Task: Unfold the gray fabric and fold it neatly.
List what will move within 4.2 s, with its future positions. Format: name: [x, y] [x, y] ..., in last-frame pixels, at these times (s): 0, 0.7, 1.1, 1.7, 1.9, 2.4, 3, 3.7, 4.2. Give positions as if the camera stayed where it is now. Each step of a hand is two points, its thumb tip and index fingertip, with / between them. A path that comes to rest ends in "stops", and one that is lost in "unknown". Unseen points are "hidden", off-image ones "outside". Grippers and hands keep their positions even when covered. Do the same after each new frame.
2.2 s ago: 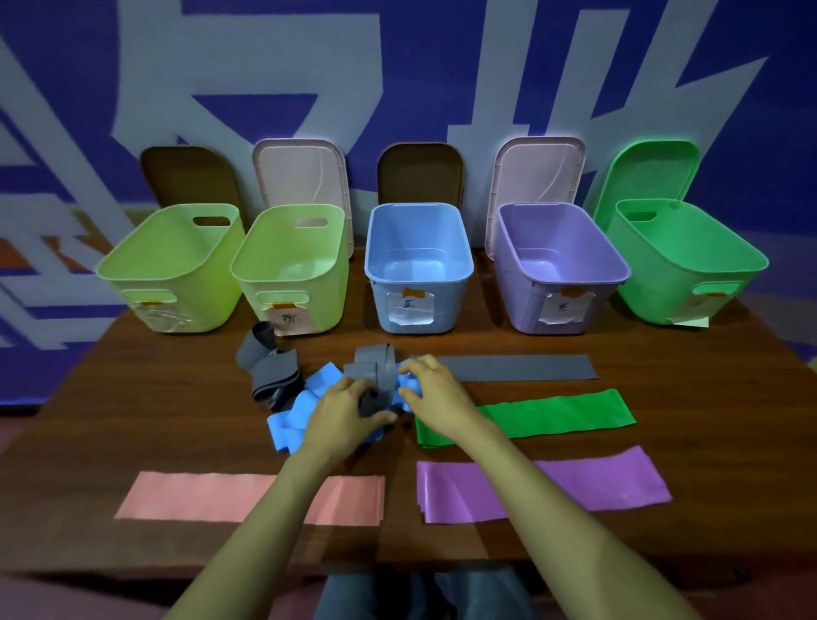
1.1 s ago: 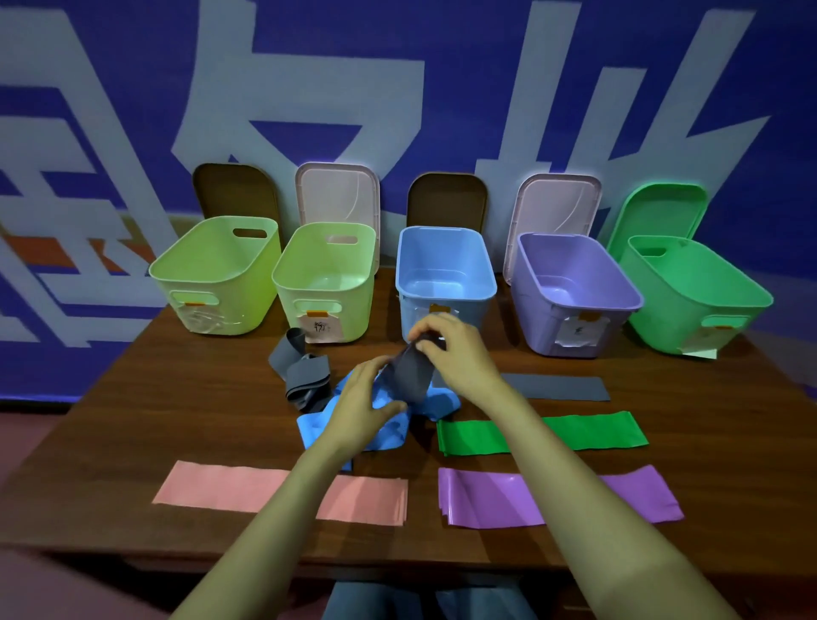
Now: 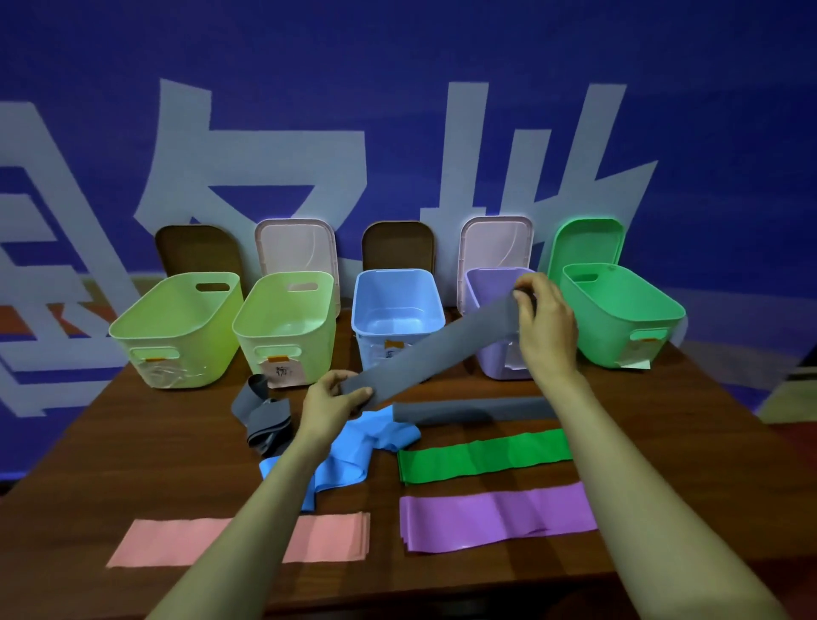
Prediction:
gray fabric band: [431, 354] [469, 409] [470, 418] [469, 418] [467, 419] [454, 416] [489, 412] stops
gray fabric band: [269, 423] [269, 423] [269, 423] [269, 423] [269, 423] [269, 423] [288, 414] [291, 429] [332, 393]
gray fabric band: [250, 398] [250, 398] [250, 398] [250, 398] [250, 398] [250, 398] [250, 398] [261, 399] [315, 387]
left hand: [369, 391]/[360, 384] [400, 396]/[393, 386] [402, 408]/[397, 400] [402, 414]/[397, 402] [397, 415]/[394, 403] [394, 411]/[394, 409] [289, 424]/[286, 404] [282, 453]/[276, 429] [314, 416]/[291, 395]
right hand: [521, 293]/[516, 289] [555, 382]/[550, 368] [557, 402]/[550, 390] [560, 402]/[550, 388] [553, 403]/[543, 397] [512, 404]/[514, 391] [341, 409]/[336, 392] [300, 427]/[289, 410] [348, 362]/[324, 356]

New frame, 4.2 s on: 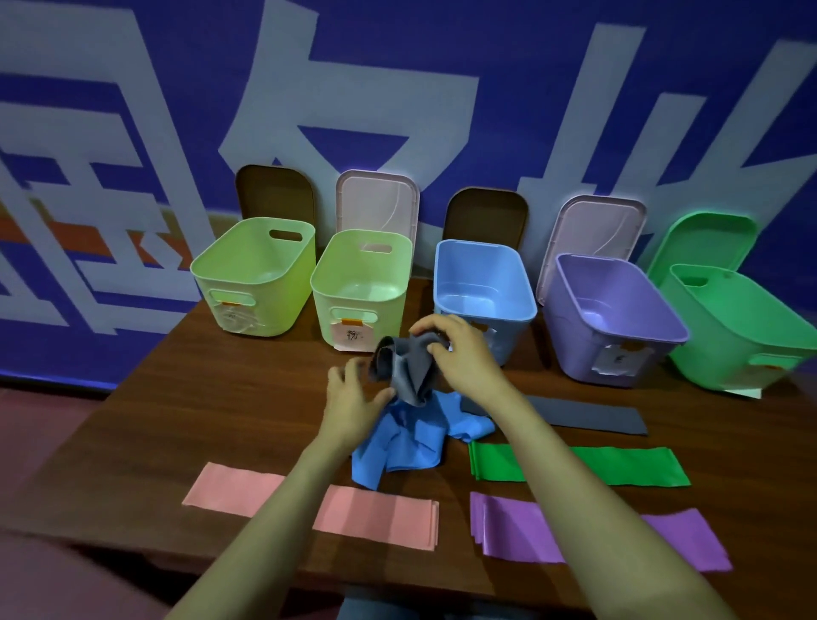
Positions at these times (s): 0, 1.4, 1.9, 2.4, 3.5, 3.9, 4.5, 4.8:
gray fabric band: [410, 368] [476, 388] [472, 389] [465, 386] [480, 372] stops
gray fabric band: [389, 358] [451, 391] [473, 413] [439, 376] [462, 381] stops
left hand: [390, 390]/[366, 363] [460, 358]/[453, 365] [468, 379]/[448, 375] [456, 378]/[433, 389] [456, 388]/[457, 388] [453, 380]/[451, 362] [455, 385]/[452, 381] [476, 385]/[456, 392]
right hand: [438, 341]/[414, 331] [501, 351]/[493, 371] [487, 356]/[473, 370] [493, 359]/[496, 365] [515, 352]/[516, 359] [492, 358]/[497, 366] [482, 369]/[491, 372] [480, 364]/[489, 369]

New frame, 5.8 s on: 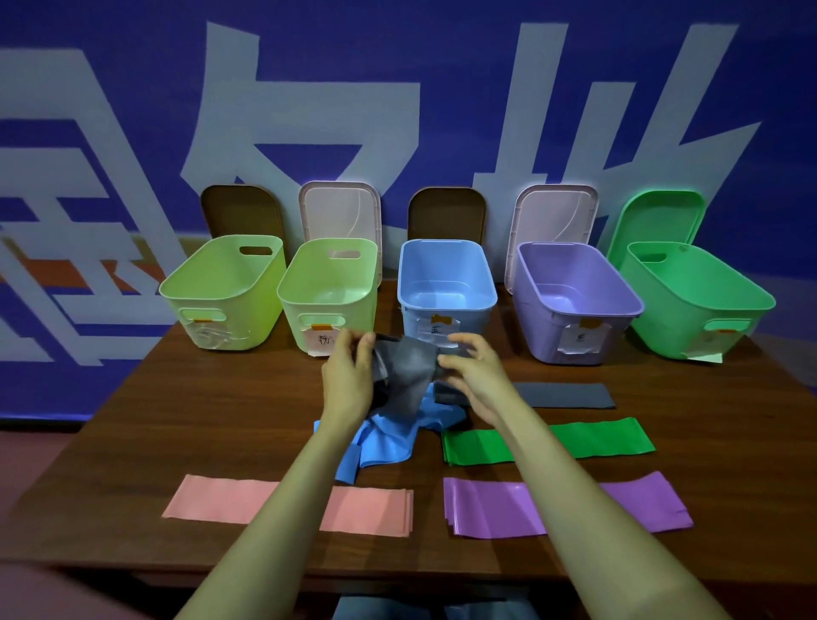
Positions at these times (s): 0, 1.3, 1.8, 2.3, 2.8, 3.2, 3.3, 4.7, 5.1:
gray fabric band: [407, 371] [371, 350] [415, 347] [429, 377] [443, 374] [435, 340] [448, 332] [464, 356] [508, 368]
gray fabric band: [387, 389] [386, 391] [395, 394] [407, 408] [396, 400] [393, 406] [402, 405] [404, 389] [429, 360]
left hand: [368, 332]/[371, 347] [356, 311]/[355, 330] [421, 382]/[397, 360] [419, 330]/[432, 340] [408, 345]/[413, 358] [382, 360]/[370, 362] [399, 337]/[397, 335] [393, 339]/[389, 335] [434, 368]/[427, 359]
right hand: [438, 358]/[446, 340] [384, 365]/[376, 337] [454, 325]/[455, 327] [445, 342]/[444, 338] [464, 323]/[462, 324] [491, 276]/[485, 262] [473, 276]/[467, 263] [520, 395]/[537, 391] [579, 364]/[580, 354]

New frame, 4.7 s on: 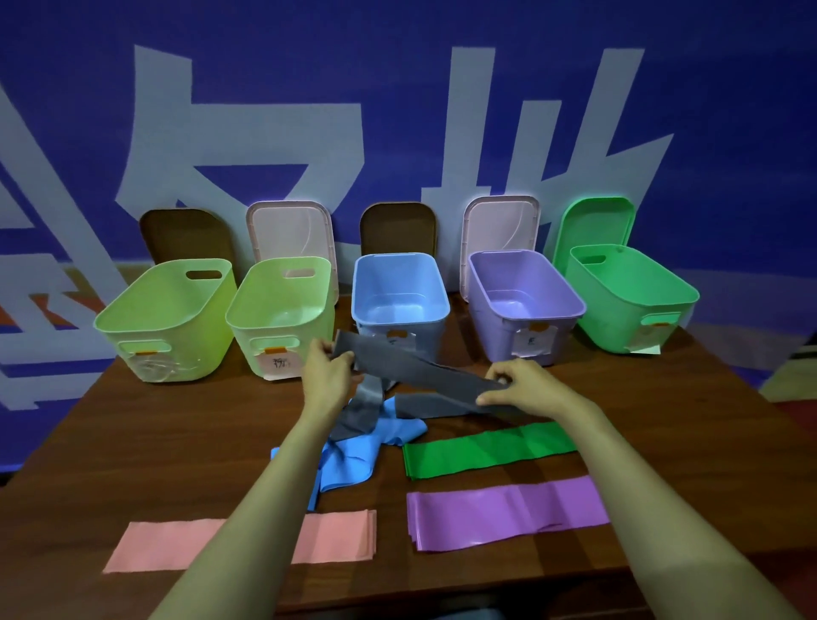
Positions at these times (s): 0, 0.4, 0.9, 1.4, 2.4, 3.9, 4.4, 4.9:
gray fabric band: [416, 371] [466, 372] [481, 383] [482, 386] [484, 389] [496, 400] stops
gray fabric band: [361, 408] [387, 375] [360, 400] [359, 401] [359, 401] [366, 404] [362, 396] [389, 382]
left hand: [348, 358]/[342, 355] [392, 384]/[384, 375] [411, 387]/[399, 393] [409, 396]/[403, 398] [408, 397]/[397, 392] [342, 429]/[334, 412] [346, 398]/[346, 398] [354, 375]/[372, 359]
right hand: [475, 403]/[492, 398] [531, 368]/[531, 357] [544, 382]/[556, 383] [549, 385]/[558, 384] [553, 388]/[563, 381] [362, 421]/[357, 395] [366, 393]/[361, 383] [391, 338]/[379, 329]

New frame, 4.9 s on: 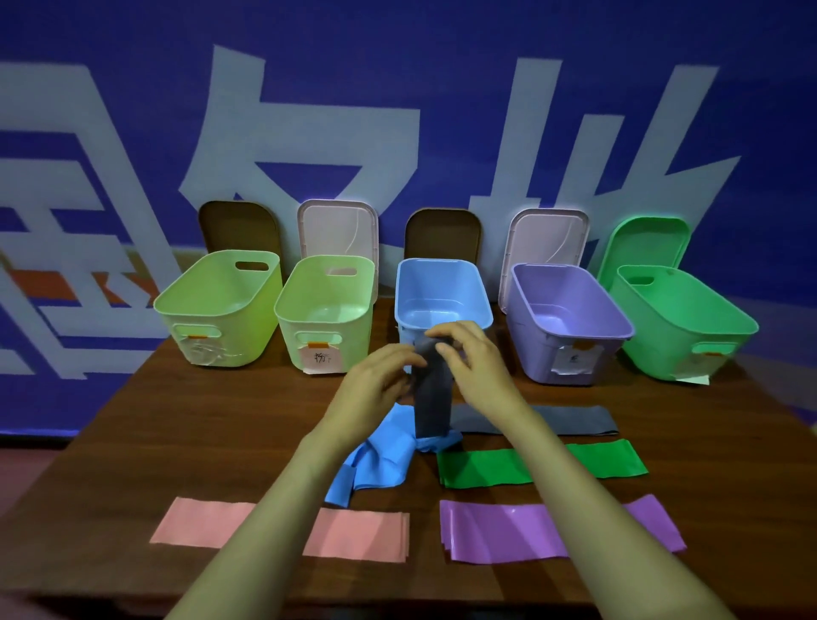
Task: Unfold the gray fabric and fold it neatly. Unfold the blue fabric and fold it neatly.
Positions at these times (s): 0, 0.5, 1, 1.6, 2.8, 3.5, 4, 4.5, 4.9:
gray fabric band: [433, 387] [424, 341] [445, 337] [490, 385] [524, 409] [524, 410] [519, 411] [512, 412] [512, 412]
blue fabric band: [391, 445] [391, 445] [391, 445] [391, 445] [391, 445] [391, 445] [391, 445] [392, 429] [382, 429]
left hand: [401, 377]/[419, 362] [419, 334]/[416, 337] [420, 376]/[421, 377] [414, 399]/[416, 393] [441, 404]/[437, 397] [454, 399]/[451, 395] [440, 412]/[438, 398] [376, 437]/[360, 408] [349, 424]/[351, 418]
right hand: [440, 343]/[428, 333] [446, 368]/[450, 338] [496, 254]/[485, 248] [566, 342]/[561, 340] [609, 413]/[614, 406] [585, 413]/[590, 399] [522, 423]/[524, 407] [414, 430]/[414, 409] [404, 430]/[405, 428]

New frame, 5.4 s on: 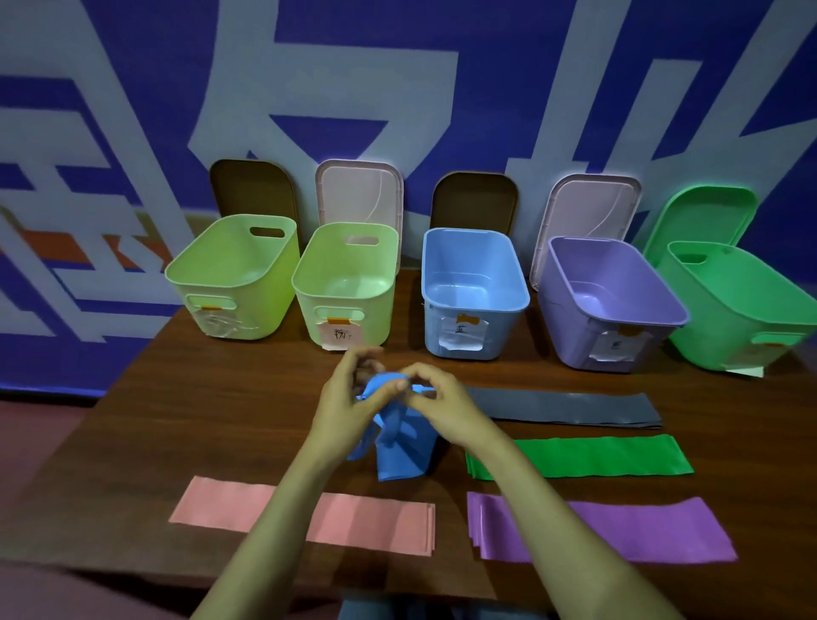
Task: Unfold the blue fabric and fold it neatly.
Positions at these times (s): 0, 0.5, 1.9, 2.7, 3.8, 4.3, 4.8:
blue fabric band: [394, 407] [464, 374] [498, 388] [482, 364] [487, 354] [376, 413] [314, 428]
left hand: [404, 382]/[387, 353] [452, 413]/[445, 361] [494, 339]/[518, 330] [474, 354]/[471, 329] [456, 407]/[446, 415] [307, 388]/[303, 396] [268, 398]/[264, 392]
right hand: [392, 392]/[390, 388] [526, 341]/[509, 336] [538, 370]/[531, 362] [499, 373]/[502, 363] [565, 265]/[550, 259] [455, 394]/[438, 397] [396, 425]/[386, 418]

